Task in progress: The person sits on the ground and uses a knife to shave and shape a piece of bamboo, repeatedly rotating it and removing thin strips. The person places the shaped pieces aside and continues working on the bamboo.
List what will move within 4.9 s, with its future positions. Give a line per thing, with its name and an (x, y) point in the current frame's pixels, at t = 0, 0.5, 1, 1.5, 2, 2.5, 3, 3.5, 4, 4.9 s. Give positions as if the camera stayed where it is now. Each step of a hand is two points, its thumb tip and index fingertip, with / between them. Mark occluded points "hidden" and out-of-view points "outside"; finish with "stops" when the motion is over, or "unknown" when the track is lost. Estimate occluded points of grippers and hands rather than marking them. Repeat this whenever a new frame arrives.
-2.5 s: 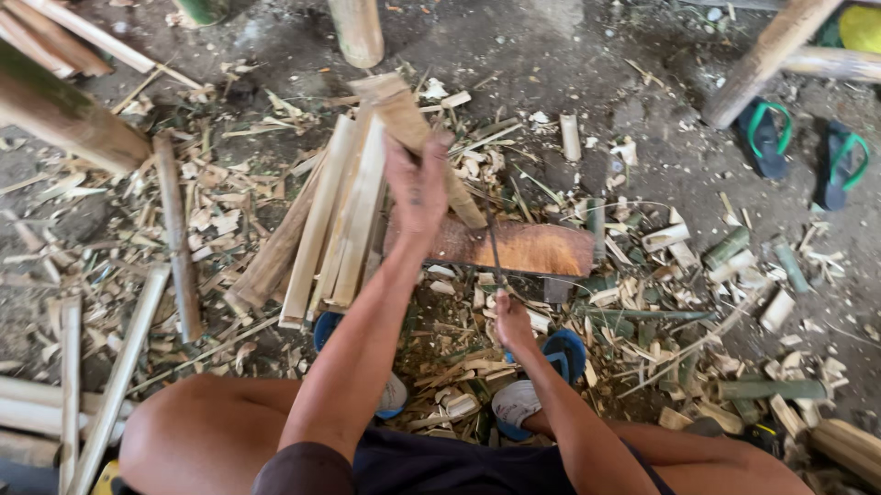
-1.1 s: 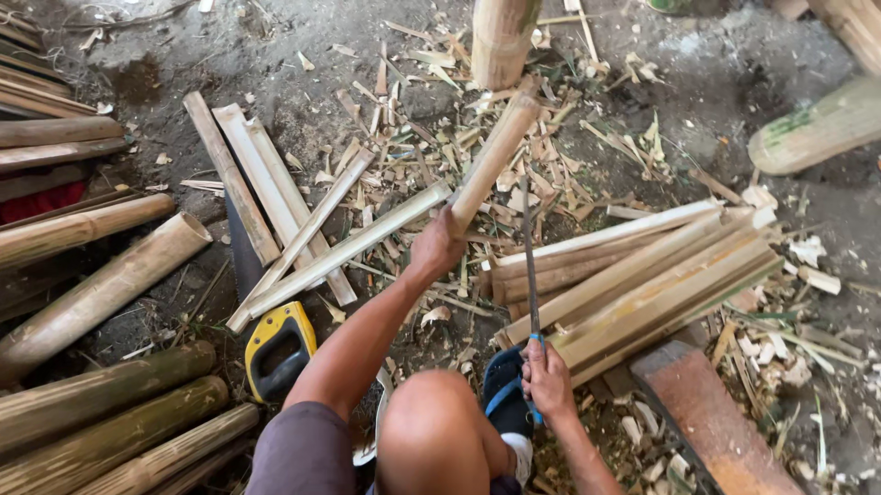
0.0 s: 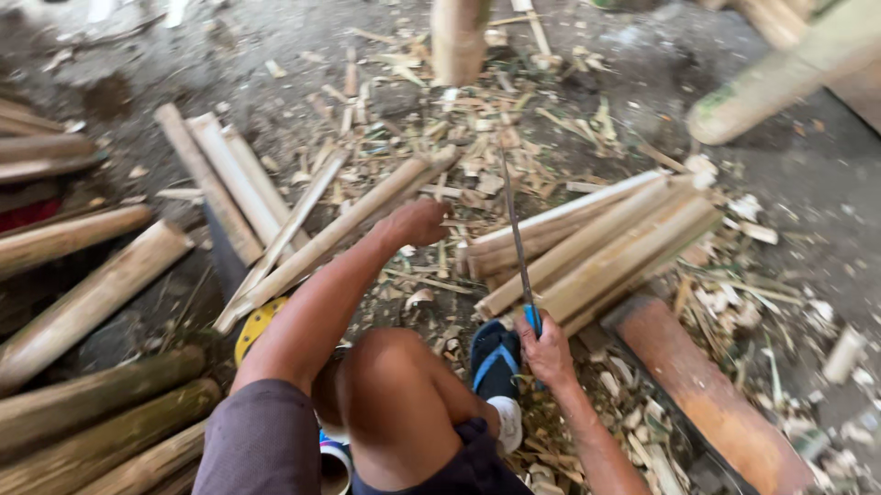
long knife with blue handle: (519, 254) (654, 344) (768, 393) outside outside outside outside outside outside outside
bamboo slat with green patches: (619, 258) (619, 270) (750, 254) outside outside outside outside outside outside outside
left hand: (441, 229)/(448, 211) (583, 284)/(592, 267) (706, 298)/(716, 277) (869, 464)/outside outside outside outside outside outside outside
right hand: (519, 317)/(525, 321) (626, 393)/(624, 392) (704, 444)/(691, 448) outside outside outside outside outside outside outside

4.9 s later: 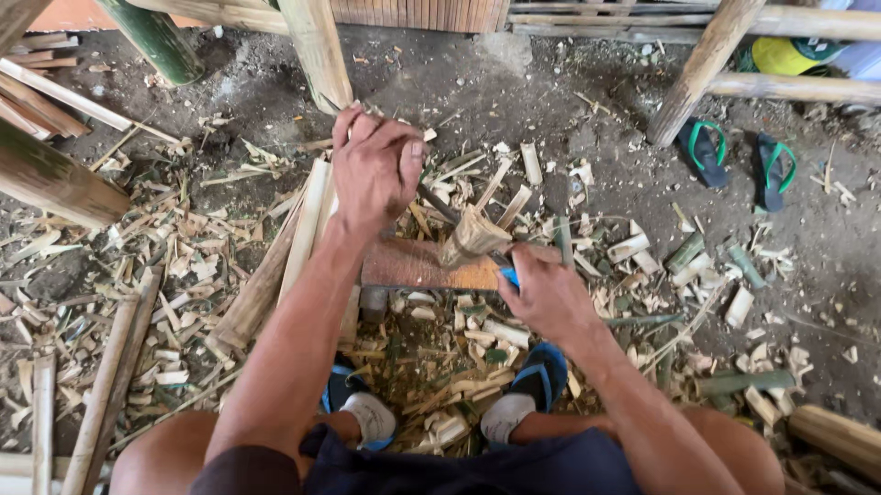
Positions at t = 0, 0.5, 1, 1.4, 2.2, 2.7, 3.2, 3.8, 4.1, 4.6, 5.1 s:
long knife with blue handle: (440, 206) (465, 234) (454, 240) (464, 267) (461, 231) (445, 253) (458, 278) (488, 277) (428, 208) (428, 218) (458, 268)
bamboo slat with green patches: (471, 237) (524, 253) (491, 233) (427, 167) (428, 149) (392, 181) (405, 195) (393, 184) (396, 202) (399, 214) (395, 210)
left hand: (430, 106)/(428, 117) (441, 179)/(432, 191) (430, 169)/(442, 151) (418, 174)/(439, 141) (430, 135)/(442, 129) (403, 161)/(388, 127) (421, 184)/(410, 153) (382, 146)/(378, 123) (411, 177)/(402, 180) (413, 194)/(410, 197) (388, 175)/(393, 179)
right hand: (498, 262)/(513, 249) (498, 284)/(506, 265) (476, 288)/(484, 272) (455, 290)/(467, 280) (469, 271)/(479, 261) (457, 300)/(465, 295) (459, 299)/(470, 295) (490, 310)/(501, 307) (475, 311)/(463, 319) (469, 310)/(463, 332) (472, 303)/(470, 324)

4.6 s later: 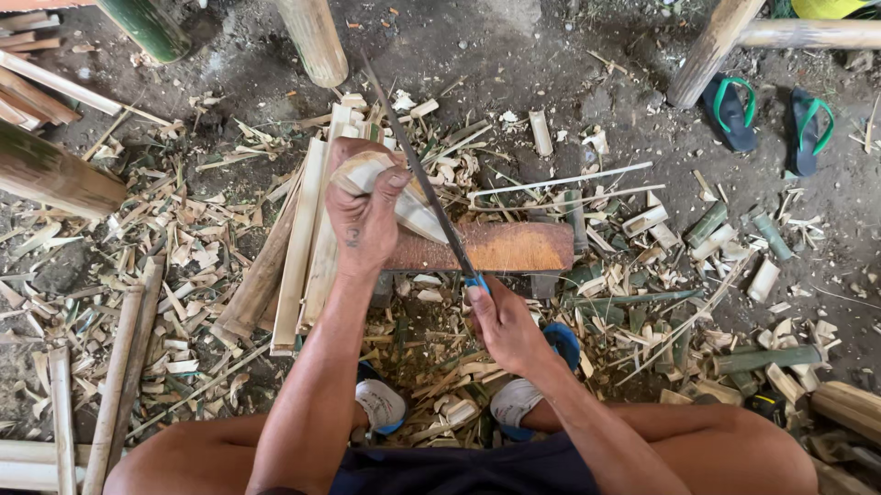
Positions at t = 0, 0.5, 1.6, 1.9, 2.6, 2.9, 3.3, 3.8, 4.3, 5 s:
long knife with blue handle: (429, 195) (466, 244) (431, 186) (463, 246) (470, 258) (472, 261) (469, 252) (471, 254) (468, 252) (456, 243)
bamboo slat with green patches: (395, 195) (391, 192) (398, 175) (399, 178) (407, 196) (440, 320) (417, 187) (402, 185) (389, 189) (393, 173)
left hand: (409, 173)/(406, 176) (380, 153)/(387, 156) (414, 141)/(361, 139) (406, 144)/(360, 139) (408, 188)/(387, 159) (445, 248)/(442, 239) (429, 176)/(433, 154) (410, 162)/(417, 152) (391, 168)/(400, 166) (427, 169)/(373, 133)
right hand: (476, 296)/(470, 316) (480, 281)/(479, 302) (456, 270)/(452, 290) (469, 283)/(470, 299) (481, 294)/(485, 310) (482, 292)/(487, 312) (484, 294)/(481, 315) (486, 292)/(482, 308) (476, 278)/(478, 301) (472, 282)/(470, 305)

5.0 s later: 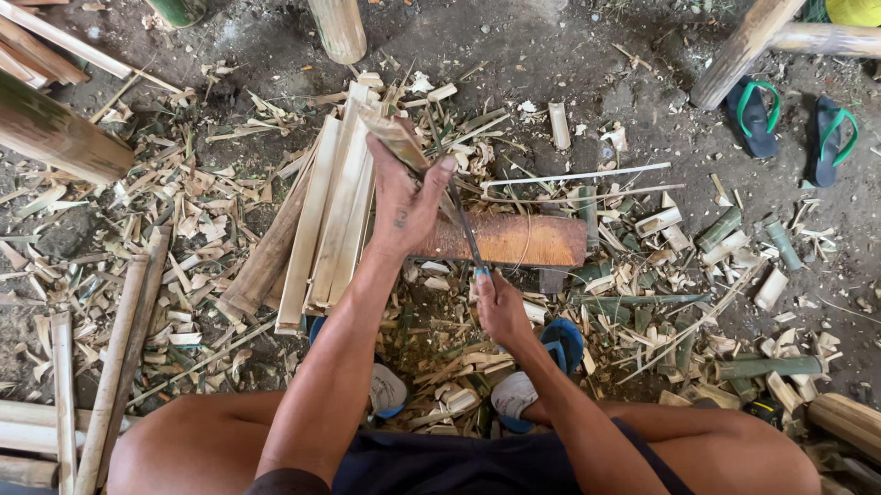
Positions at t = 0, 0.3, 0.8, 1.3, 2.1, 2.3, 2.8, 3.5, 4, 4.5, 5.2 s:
long knife with blue handle: (469, 237) (469, 229) (474, 238) (444, 234) (258, 314) (263, 308) (313, 269) (455, 223) (575, 197) (579, 188) (551, 145)
bamboo slat with green patches: (416, 162) (414, 153) (397, 148) (365, 97) (3, 394) (3, 409) (133, 359) stops
pale bamboo slat: (308, 223) (308, 223) (308, 223) (308, 223) (308, 223) (308, 223) (312, 211) (270, 196) (509, 189) (525, 216) (528, 206)
left hand: (453, 161)/(400, 120) (449, 153)/(401, 128) (428, 153)/(386, 140) (399, 167)/(360, 135) (115, 349)/(64, 327) (132, 347)/(71, 319) (304, 280)/(295, 259) (314, 185)/(288, 157) (516, 224)/(504, 162) (526, 245)/(525, 187) (526, 230)/(516, 172)
right hand: (483, 277)/(480, 299) (479, 277)/(471, 297) (479, 275)/(471, 295) (461, 273)/(458, 294) (292, 347)/(312, 347) (294, 340)/(311, 341) (338, 312)/(353, 316) (457, 293)/(463, 301) (565, 305)/(582, 250) (570, 302)/(573, 257) (581, 289)/(608, 268)

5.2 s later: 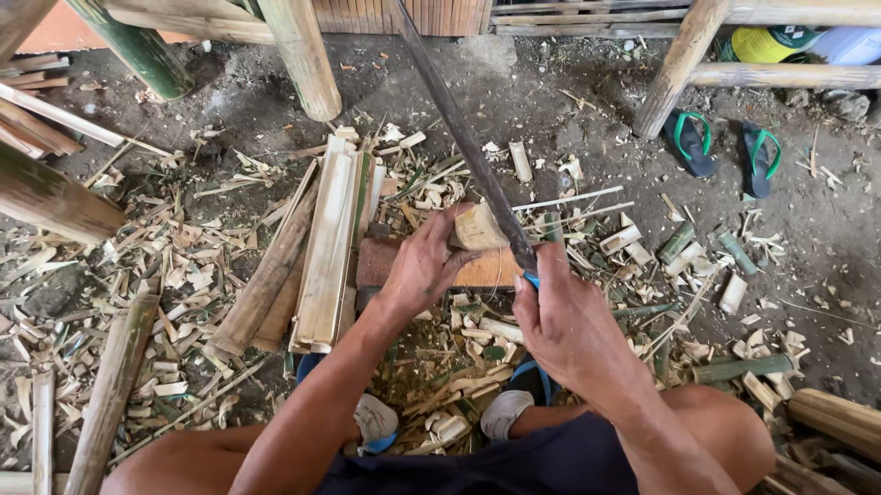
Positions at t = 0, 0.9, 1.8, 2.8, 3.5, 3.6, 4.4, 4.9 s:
long knife with blue handle: (482, 172) (434, 190) (452, 284) (446, 273) (450, 245) (447, 213) (425, 243) (424, 246)
pale bamboo slat: (476, 228) (461, 224) (437, 181) (400, 170) (396, 171) (402, 177) (382, 209) (382, 218)
left hand: (477, 249)/(464, 201) (411, 96)/(412, 107) (438, 182)/(454, 150) (420, 160)/(411, 135) (413, 171)/(407, 154) (415, 171)/(410, 152) (381, 181)/(371, 176) (372, 197)/(372, 192)
right hand: (520, 286)/(540, 267) (490, 263)/(503, 252) (442, 299)/(458, 282) (449, 296)/(454, 293) (453, 281)/(459, 274) (451, 282)/(458, 277) (460, 312)/(461, 324) (456, 317)/(452, 325)

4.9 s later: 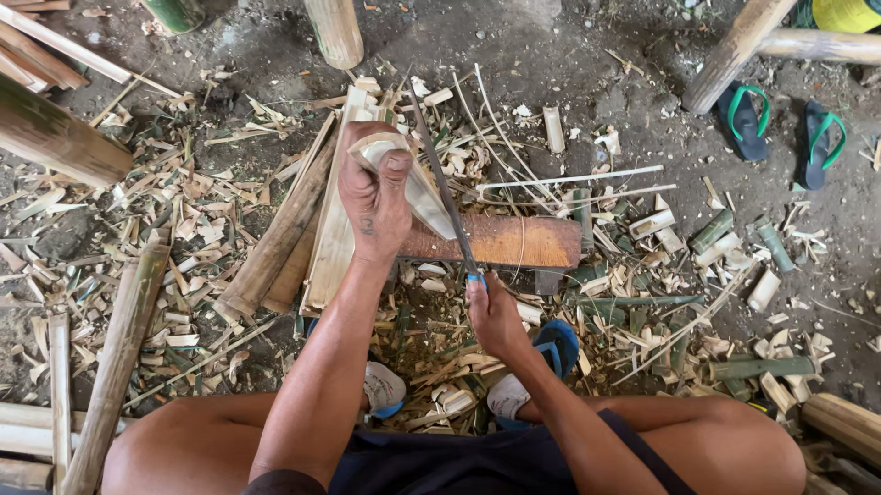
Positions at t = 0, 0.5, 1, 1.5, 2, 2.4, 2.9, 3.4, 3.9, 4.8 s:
long knife with blue handle: (449, 209) (426, 196) (472, 255) (476, 239) (386, 176) (478, 246) (482, 247) (482, 253) (486, 250) (451, 194)
pale bamboo slat: (410, 182) (397, 175) (398, 178) (405, 157) (327, 151) (411, 158) (423, 149) (418, 123) (435, 141) (406, 158)
left hand: (400, 158)/(399, 150) (379, 149)/(374, 128) (384, 155)/(357, 118) (404, 131)/(386, 115) (352, 137)/(322, 135) (415, 117)/(387, 113) (425, 115)/(402, 102) (429, 139)/(393, 106) (458, 158)/(445, 141) (401, 113)/(409, 114)
right hand: (479, 287)/(474, 294) (456, 287)/(453, 290) (497, 290)/(495, 303) (483, 272)/(488, 287) (437, 284)/(422, 275) (482, 279)/(483, 294) (489, 279)/(483, 298) (492, 286)/(488, 307) (496, 281)/(491, 302) (474, 274)/(470, 287)

